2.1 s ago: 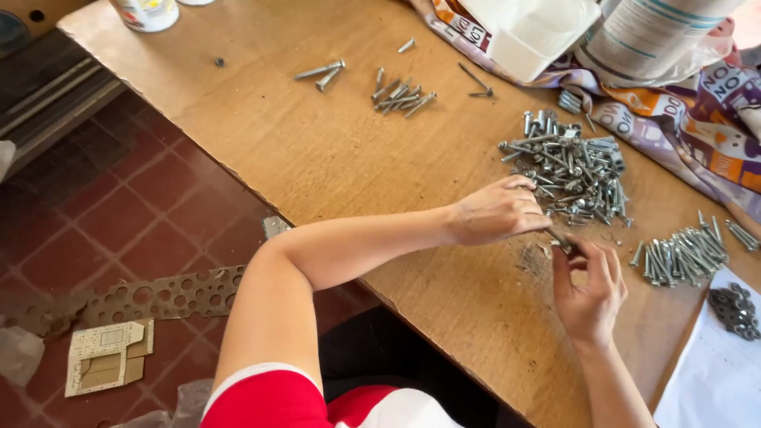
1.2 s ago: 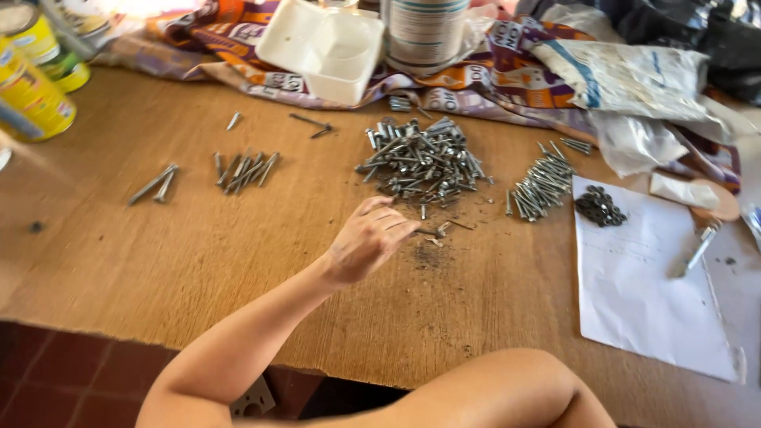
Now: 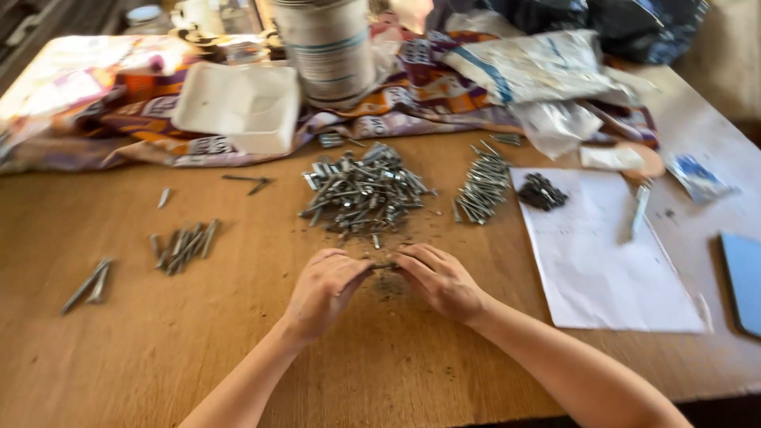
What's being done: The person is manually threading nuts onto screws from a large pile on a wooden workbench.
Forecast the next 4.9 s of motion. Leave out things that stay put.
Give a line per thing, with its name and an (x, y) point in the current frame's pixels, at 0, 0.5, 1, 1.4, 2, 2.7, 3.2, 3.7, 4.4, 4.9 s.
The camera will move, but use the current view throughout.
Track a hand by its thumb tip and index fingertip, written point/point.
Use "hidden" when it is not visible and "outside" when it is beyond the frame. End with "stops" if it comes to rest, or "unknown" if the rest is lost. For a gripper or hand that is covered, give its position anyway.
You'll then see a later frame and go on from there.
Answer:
left hand: (366, 272)/(372, 266) (366, 279)/(378, 273) (369, 281)/(379, 276) (367, 280)/(380, 274) (373, 285)/(385, 279) (367, 280)/(381, 275) (376, 283)/(386, 277) (369, 283)/(382, 276) (383, 285)/(390, 272) (382, 283)/(385, 268)
right hand: (402, 268)/(393, 257) (401, 273)/(400, 277) (399, 276)/(398, 279) (395, 278)/(394, 269) (401, 271)/(408, 292) (399, 267)/(399, 285) (396, 270)/(395, 270) (397, 275)/(401, 294) (395, 265)/(394, 289) (398, 263)/(394, 282)

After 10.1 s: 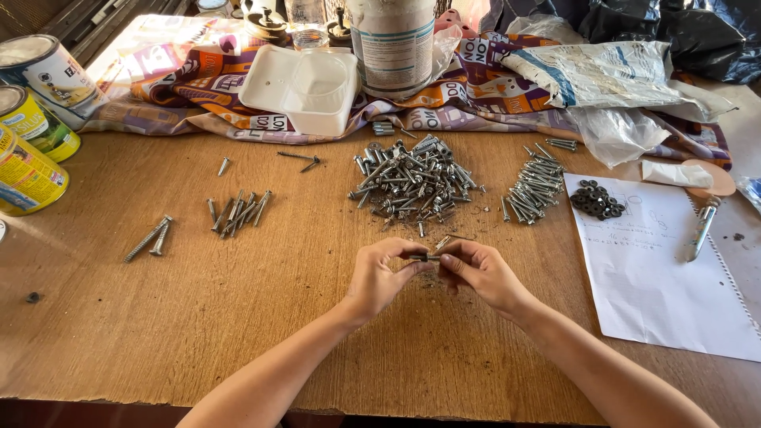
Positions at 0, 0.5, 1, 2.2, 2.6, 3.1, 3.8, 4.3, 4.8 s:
metal screw: (428, 258) (427, 255) (433, 257) (431, 254) (434, 255) (434, 256) (540, 196) hidden hidden
small black nut: (420, 257) (418, 252) (423, 257) (417, 253) (421, 253) (417, 254) (409, 242) (440, 258) (613, 200)
left hand: (427, 264)/(427, 251) (425, 263)/(424, 250) (424, 265)/(428, 249) (427, 261)/(422, 249) (424, 254)/(422, 251) (425, 261)/(422, 247) (419, 255)/(413, 245) (426, 274)/(439, 257) (403, 245)/(400, 224)
right hand: (444, 260)/(438, 261) (445, 257)/(437, 260) (449, 249)/(439, 262) (445, 258)/(440, 250) (452, 261)/(443, 264) (451, 251)/(443, 250) (536, 201)/(542, 191) (433, 268)/(436, 270) (602, 195)/(602, 197)

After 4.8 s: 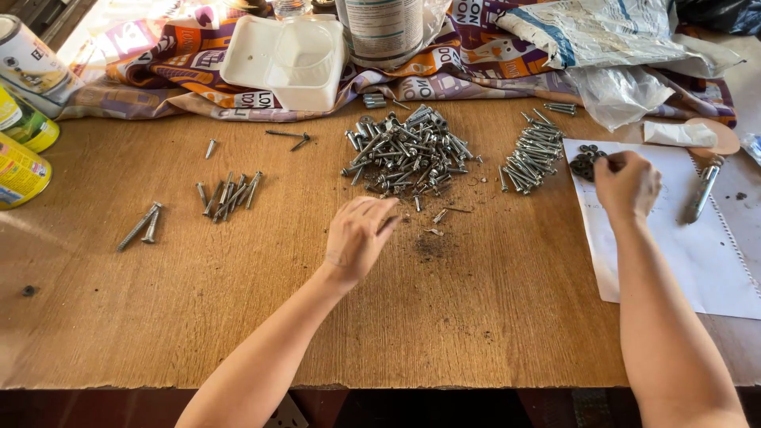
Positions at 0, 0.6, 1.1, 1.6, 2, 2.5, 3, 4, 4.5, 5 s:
metal screw with black nut: hidden hidden (447, 189) (439, 224) (437, 224) (438, 225) (438, 224) (443, 221) (444, 226) (443, 232)
left hand: (397, 222)/(393, 201) (389, 158)/(391, 156) (430, 186)/(428, 178) (428, 227)/(423, 217) (425, 226)/(421, 218) (427, 227)/(423, 218) (425, 227)/(422, 220) (426, 229)/(426, 223) (427, 233)/(428, 226) (429, 236)/(431, 229)
right hand: (601, 159)/(601, 162) (562, 155)/(563, 149) (454, 216)/(457, 188) (454, 227)/(449, 230) (448, 227)/(448, 229) (452, 227)/(451, 230) (449, 231)/(449, 227) (452, 227)/(446, 217) (449, 231)/(450, 229) (454, 228)/(452, 237)

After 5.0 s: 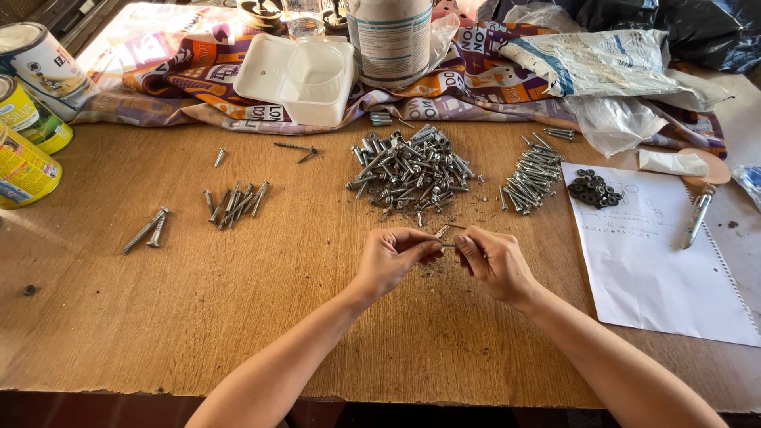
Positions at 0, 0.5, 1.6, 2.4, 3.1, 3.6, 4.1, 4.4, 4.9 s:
metal screw with black nut: (448, 245) (449, 238) (436, 240) (432, 241) (433, 242) stops
right hand: (459, 242)/(456, 250) (450, 247)/(452, 233) (457, 232)/(453, 261) (451, 236)/(444, 248) (450, 237)/(442, 255) (448, 241)/(443, 258) (452, 232)/(446, 258) (451, 232)/(446, 256) (453, 239)/(443, 252)

